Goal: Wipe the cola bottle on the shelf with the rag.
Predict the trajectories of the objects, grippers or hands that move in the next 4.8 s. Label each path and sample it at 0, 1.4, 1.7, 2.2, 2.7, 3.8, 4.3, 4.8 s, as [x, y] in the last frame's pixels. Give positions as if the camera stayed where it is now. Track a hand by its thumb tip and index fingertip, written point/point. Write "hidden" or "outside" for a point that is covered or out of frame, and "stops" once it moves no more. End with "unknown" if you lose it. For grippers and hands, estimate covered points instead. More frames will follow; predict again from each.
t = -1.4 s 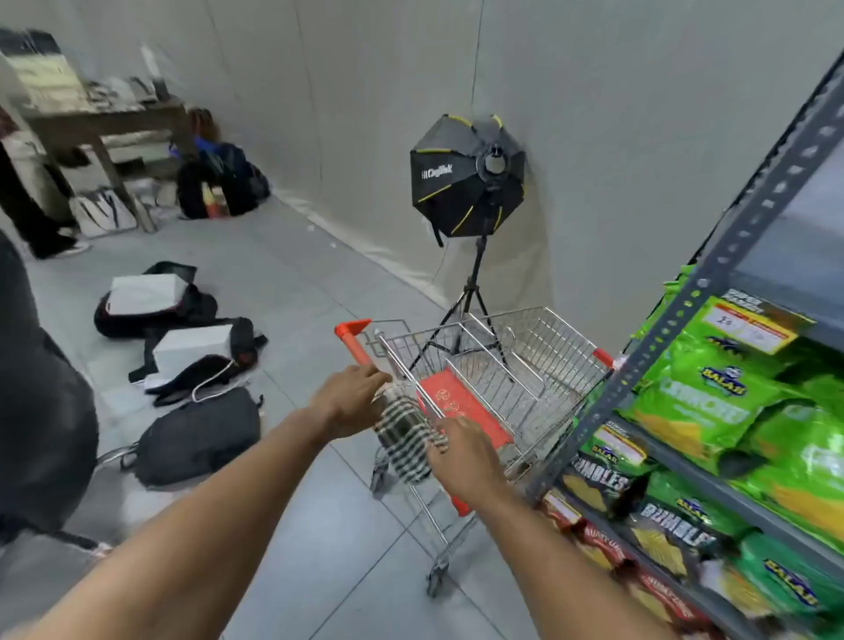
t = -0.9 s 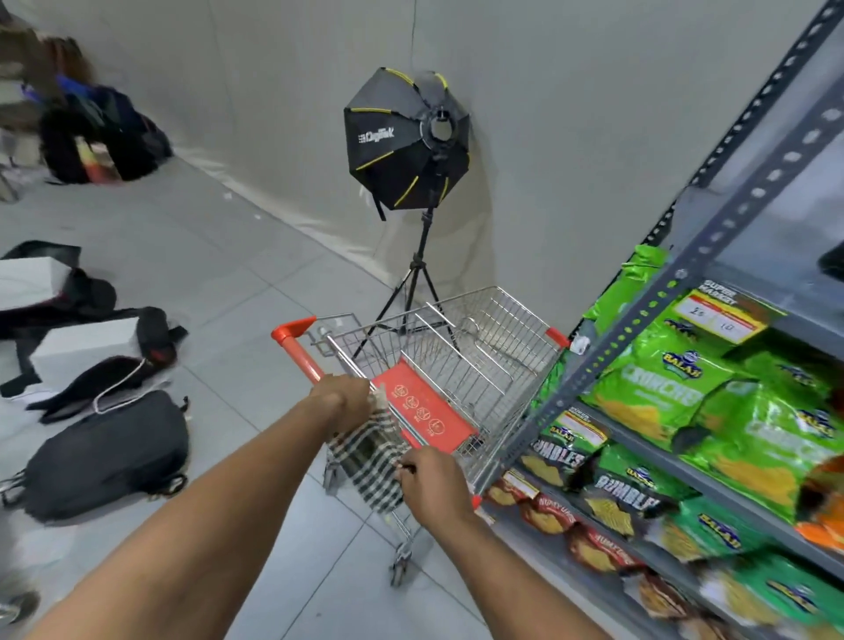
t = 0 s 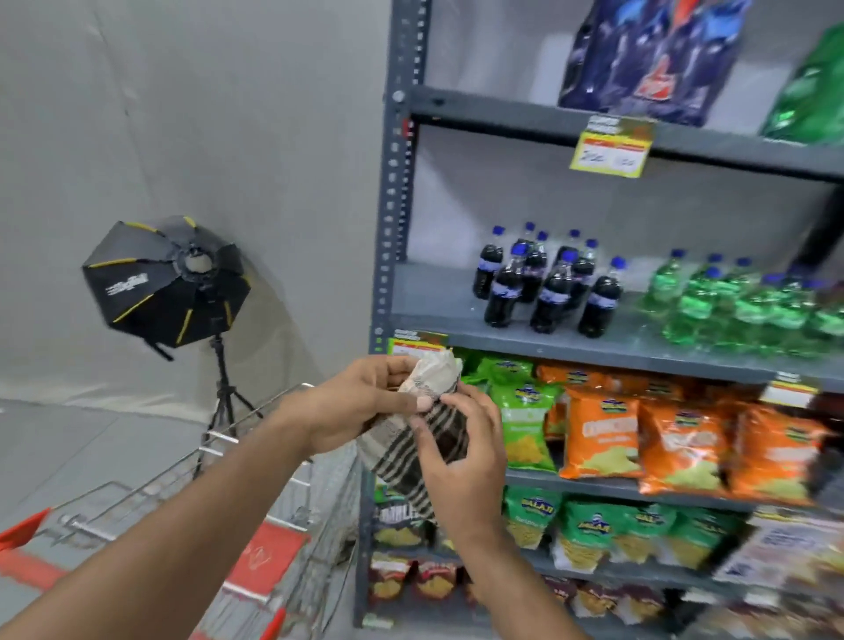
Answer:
checkered cloth rag: [411, 435] [597, 332] [565, 308] [554, 323] [554, 301] [545, 333] [627, 344] [615, 317]
left hand: [428, 411]/[440, 383] [584, 253]/[575, 244] [575, 253]/[585, 257] [570, 252]/[587, 257] [569, 252]/[583, 258] [572, 250]/[585, 255] [603, 233]/[611, 222] [621, 262]/[633, 260]
right hand: [418, 420]/[443, 398] [613, 322]/[619, 305] [581, 298]/[580, 286] [569, 318]/[568, 311] [566, 299]/[568, 301] [557, 336]/[550, 324] [647, 334]/[642, 324] [635, 312]/[628, 296]

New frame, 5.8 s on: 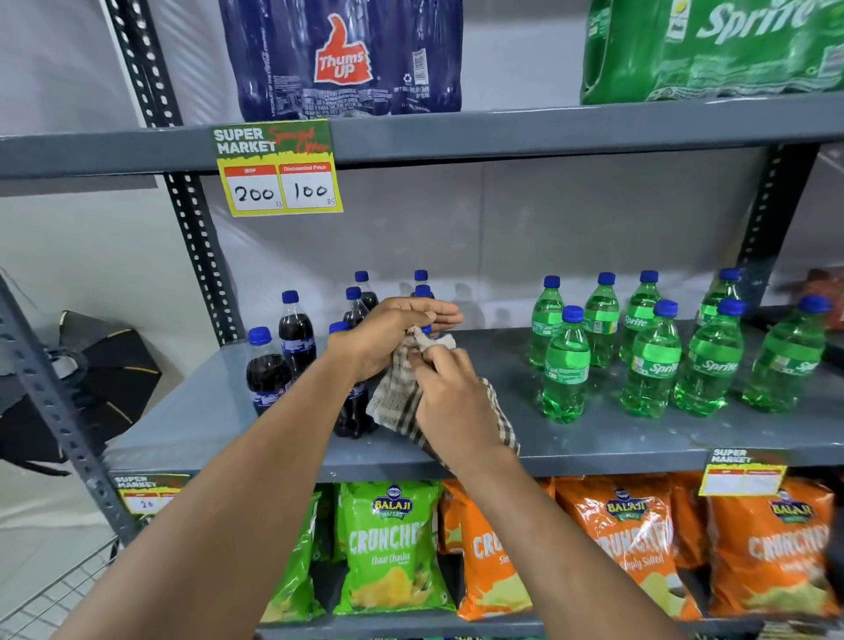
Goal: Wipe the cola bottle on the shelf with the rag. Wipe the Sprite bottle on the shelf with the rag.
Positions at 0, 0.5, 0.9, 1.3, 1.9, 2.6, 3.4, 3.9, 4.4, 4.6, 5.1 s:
checkered cloth rag: [405, 393] [417, 427] [407, 402] [417, 441] [482, 460] [580, 458] [551, 397] [565, 394] [562, 432] [573, 387] [556, 434]
left hand: [429, 323]/[457, 314] [428, 322]/[455, 314] [429, 323]/[457, 316] [428, 323]/[457, 317] [448, 287]/[460, 266] [571, 286]/[587, 275] [576, 309]/[601, 307] [574, 309]/[592, 307] [580, 310]/[605, 307] stops
right hand: [437, 382]/[418, 363] [447, 418]/[422, 395] [437, 393]/[418, 386] [452, 460]/[422, 427] [525, 450]/[505, 420] [630, 457]/[607, 410] [588, 398]/[561, 370] [598, 380]/[582, 357] [590, 429]/[568, 403] [607, 377]/[590, 353] [590, 443]/[563, 409]

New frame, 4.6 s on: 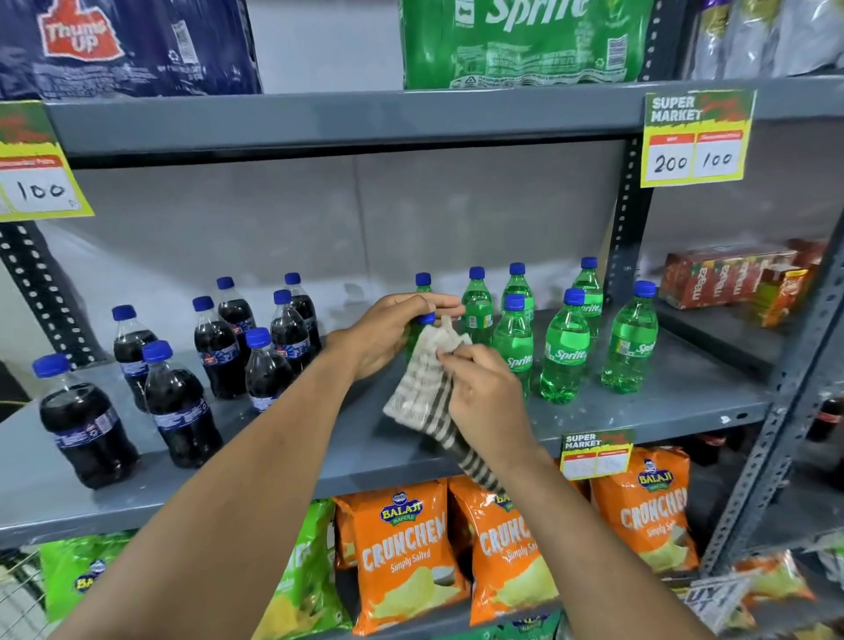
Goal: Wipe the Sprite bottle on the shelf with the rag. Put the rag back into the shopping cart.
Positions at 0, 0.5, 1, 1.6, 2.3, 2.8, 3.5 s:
checkered cloth rag: [429, 389] [418, 439] [422, 423] [418, 438] outside outside outside
left hand: [430, 311]/[458, 306] [431, 308]/[459, 306] [432, 307]/[453, 294] [413, 403]/[430, 361] outside outside outside
right hand: [462, 375]/[443, 353] [452, 444]/[425, 412] [461, 404]/[439, 380] [442, 385]/[440, 359] outside outside outside

